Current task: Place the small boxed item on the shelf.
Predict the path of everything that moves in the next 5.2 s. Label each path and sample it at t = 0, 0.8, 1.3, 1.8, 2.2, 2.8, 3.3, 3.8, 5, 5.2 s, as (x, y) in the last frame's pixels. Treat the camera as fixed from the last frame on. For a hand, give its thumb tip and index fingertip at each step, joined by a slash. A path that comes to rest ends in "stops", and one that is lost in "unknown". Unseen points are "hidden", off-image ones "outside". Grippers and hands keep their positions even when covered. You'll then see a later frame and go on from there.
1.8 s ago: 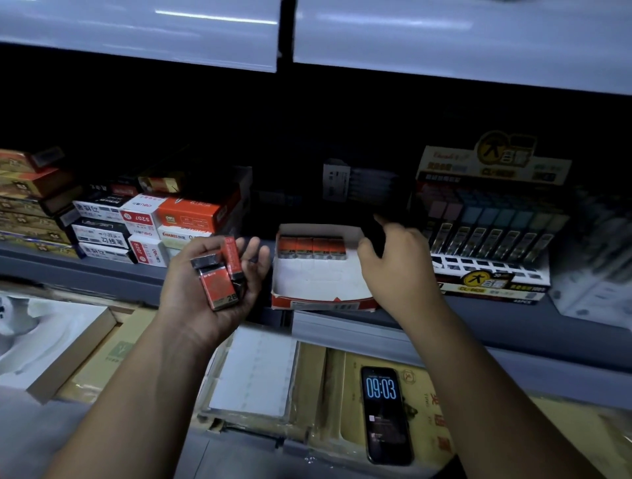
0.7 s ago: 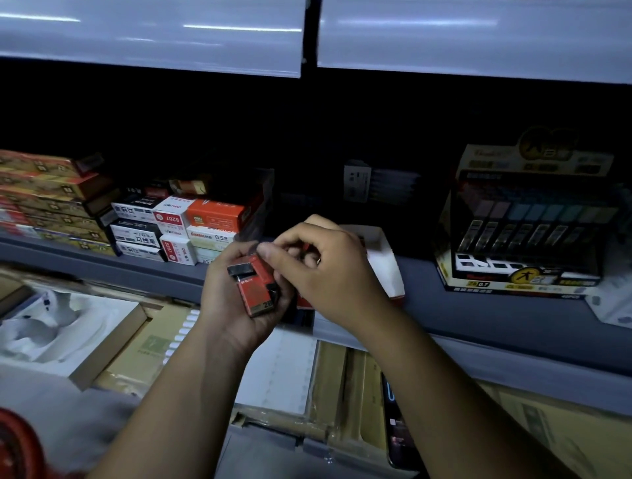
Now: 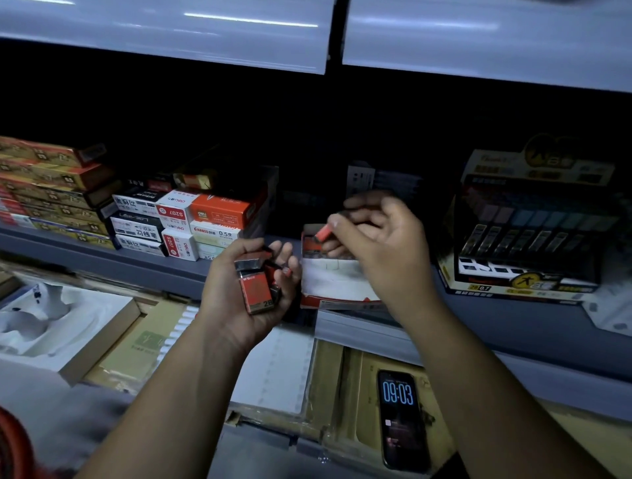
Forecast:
handful of small red boxes: (258, 281) (256, 279) (257, 279) (259, 284) (256, 280) (257, 280) (260, 277) (264, 275) (253, 254) (253, 253)
small red box: (325, 232) (379, 247) hidden hidden hidden hidden hidden hidden hidden hidden
small red box: (249, 264) (247, 262) (248, 261) (254, 263) (326, 229) (312, 261) stops
small red box: (257, 290) (254, 289) (255, 288) (257, 292) (254, 288) (255, 288) (258, 286) (333, 222) hidden hidden
small red box: hidden hidden hidden hidden hidden hidden hidden hidden (289, 244) (308, 243)
left hand: (273, 241)/(285, 246) (272, 239)/(284, 243) (272, 239)/(284, 243) (272, 240)/(285, 249) (272, 240)/(286, 243) (273, 241)/(287, 243) (270, 237)/(288, 244) (275, 239)/(284, 243) (258, 222)/(280, 226) (256, 219)/(280, 223)
right hand: (336, 220)/(344, 214) (376, 250)/(378, 252) (358, 238)/(351, 241) (262, 267)/(257, 253) (328, 232)/(329, 227) (322, 271)/(311, 264) (256, 282)/(255, 253) (343, 212)/(344, 224) (298, 257)/(295, 250) (318, 241)/(310, 237)

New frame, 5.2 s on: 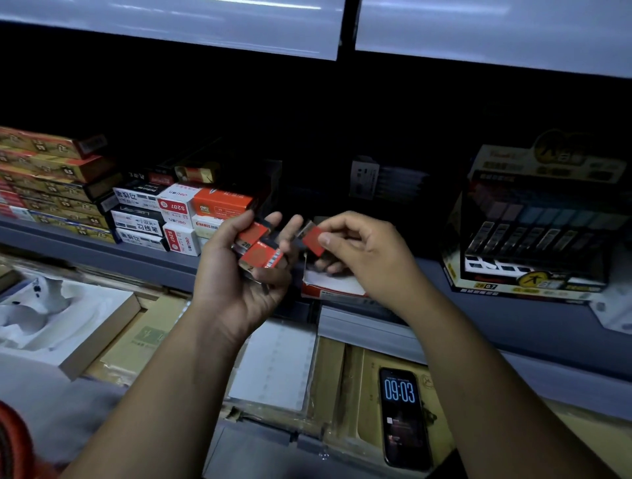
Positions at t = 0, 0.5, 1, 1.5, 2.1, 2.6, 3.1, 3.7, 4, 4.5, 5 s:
handful of small red boxes: (258, 249) (259, 261) (264, 260) (268, 256) (286, 268) (276, 262) (272, 245) (273, 245) (278, 244) (286, 255) (282, 262)
small red box: (313, 239) (357, 258) stops
small red box: hidden hidden hidden (270, 235) (305, 231) (368, 241) (370, 258) (370, 262) stops
small red box: hidden hidden hidden hidden hidden hidden hidden (288, 233) (294, 231) (316, 241) (391, 243)
left hand: (261, 214)/(285, 218) (264, 228)/(283, 236) (269, 228)/(288, 232) (266, 220)/(282, 228) (300, 217)/(319, 236) (277, 228)/(303, 237) (298, 247)/(296, 211) (294, 247)/(291, 207) (298, 247)/(299, 208) (311, 261)/(316, 218) (284, 245)/(310, 224)
right hand: (323, 237)/(315, 233) (370, 243)/(359, 247) (349, 262)/(354, 245) (349, 270)/(349, 248) (321, 233)/(314, 237) (377, 226)/(377, 237) (374, 244)/(376, 247) (357, 263)/(365, 247) (360, 235)/(358, 230) (324, 233)/(320, 233) (409, 228)/(389, 218)

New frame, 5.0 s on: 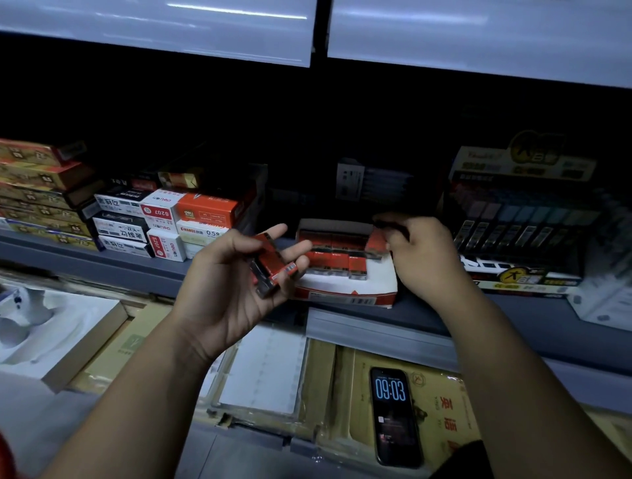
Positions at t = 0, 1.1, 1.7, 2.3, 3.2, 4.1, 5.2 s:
handful of small red boxes: (267, 265) (253, 253) (257, 257) (262, 291) (255, 264) (254, 271) (252, 264)
small red box: (375, 243) (375, 265) (375, 264) hidden hidden hidden hidden
small red box: hidden (257, 229) (263, 232) (295, 250) (314, 278) (306, 283) (306, 283)
small red box: hidden hidden hidden hidden (266, 250) (274, 250) (325, 278)
left hand: (268, 249)/(295, 227) (254, 231)/(272, 232) (258, 236)/(277, 236) (283, 249)/(283, 263) (256, 246)/(270, 239) (273, 254)/(277, 253) (235, 229)/(262, 245)
right hand: (393, 228)/(373, 219) (377, 276)/(383, 261) (356, 276)/(363, 245) (305, 249)/(303, 233) (317, 270)/(325, 272) (308, 241)/(312, 241) (325, 278)/(323, 272)

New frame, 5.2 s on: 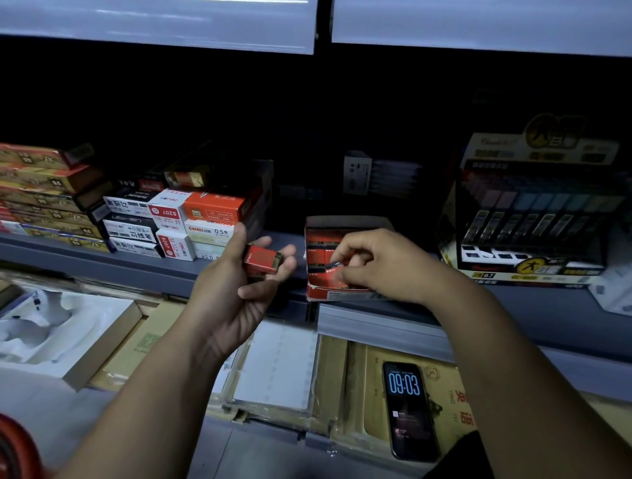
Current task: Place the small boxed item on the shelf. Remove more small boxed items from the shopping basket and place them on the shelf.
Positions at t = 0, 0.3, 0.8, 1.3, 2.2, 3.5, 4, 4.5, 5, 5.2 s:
handful of small red boxes: (262, 262) (262, 263) (280, 274) (267, 266) hidden hidden hidden hidden hidden hidden
small red box: (263, 259) (263, 260) (286, 268) (350, 246) hidden (352, 279) hidden hidden hidden hidden
small red box: hidden hidden hidden (267, 266) (309, 263) (372, 279) hidden hidden hidden hidden
left hand: (243, 227)/(270, 242) (248, 226)/(273, 243) (286, 225)/(317, 262) (275, 255)/(306, 247) (300, 248)/(306, 241) (318, 298)/(317, 283) (240, 339)/(222, 293) (42, 427)/(9, 377) outside outside
right hand: (335, 274)/(333, 268) (332, 272)/(331, 266) (284, 278)/(295, 272) (349, 241)/(352, 229) (313, 244)/(312, 242) (378, 268)/(377, 268) (293, 284)/(290, 248) (47, 384)/(42, 339) outside outside

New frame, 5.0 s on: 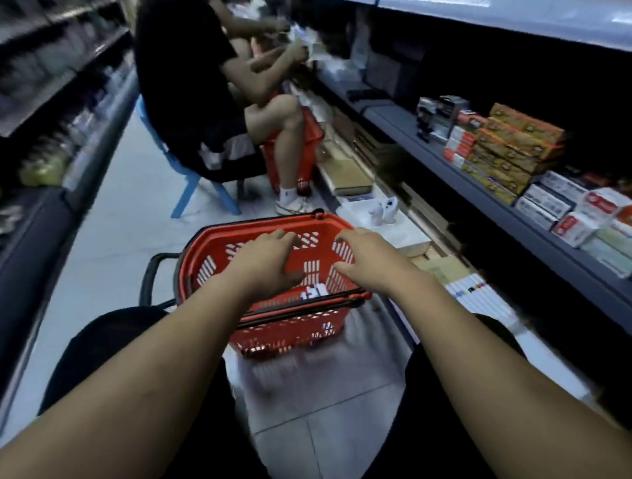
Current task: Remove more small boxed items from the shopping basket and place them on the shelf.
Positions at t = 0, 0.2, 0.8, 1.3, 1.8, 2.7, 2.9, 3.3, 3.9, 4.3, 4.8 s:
pile of small red boxes: hidden hidden (251, 316) (251, 316) (251, 316) (256, 324) (256, 327) (256, 329) stops
left hand: (305, 275)/(299, 241) (262, 290)/(254, 259) (249, 284)/(246, 265) (254, 303)/(255, 295) (260, 349)/(240, 322) (253, 354)/(243, 326) (256, 353)/(248, 329) (257, 356)/(246, 336) (251, 340)/(253, 342) (243, 325)/(243, 342) (248, 334)/(242, 349)
right hand: (335, 264)/(339, 242) (297, 275)/(300, 252) (278, 279)/(281, 263) (275, 300)/(276, 289) (259, 333)/(253, 311) (260, 350)/(260, 339) (260, 351)/(258, 339) (257, 352)/(253, 341) (252, 337)/(251, 343) (248, 329)/(248, 340) (250, 329)/(247, 338)

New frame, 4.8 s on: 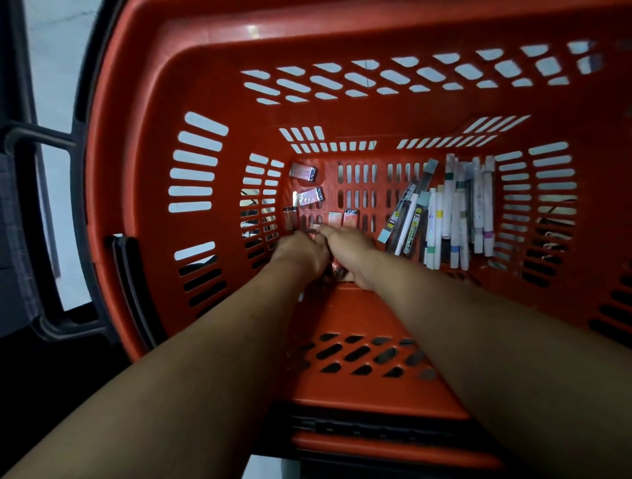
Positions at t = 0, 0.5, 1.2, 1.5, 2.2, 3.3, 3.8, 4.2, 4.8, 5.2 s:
pile of small red boxes: (330, 257) (322, 248) (320, 249) (324, 201) (324, 180) (310, 172) (314, 166) (316, 164) (326, 170) (339, 71)
left hand: (316, 230)/(306, 244) (308, 216)/(321, 238) (300, 210)/(327, 229) (309, 182)/(342, 201) (330, 161)/(343, 166) (309, 147)/(352, 143) unknown
right hand: (319, 223)/(314, 234) (339, 209)/(329, 229) (310, 217)/(318, 226) (312, 194)/(324, 201) (313, 173)/(332, 165) (299, 155)/(324, 154) (309, 165)/(336, 143) (309, 171)/(327, 131) (391, 157)/(404, 123) (409, 153)/(426, 84)

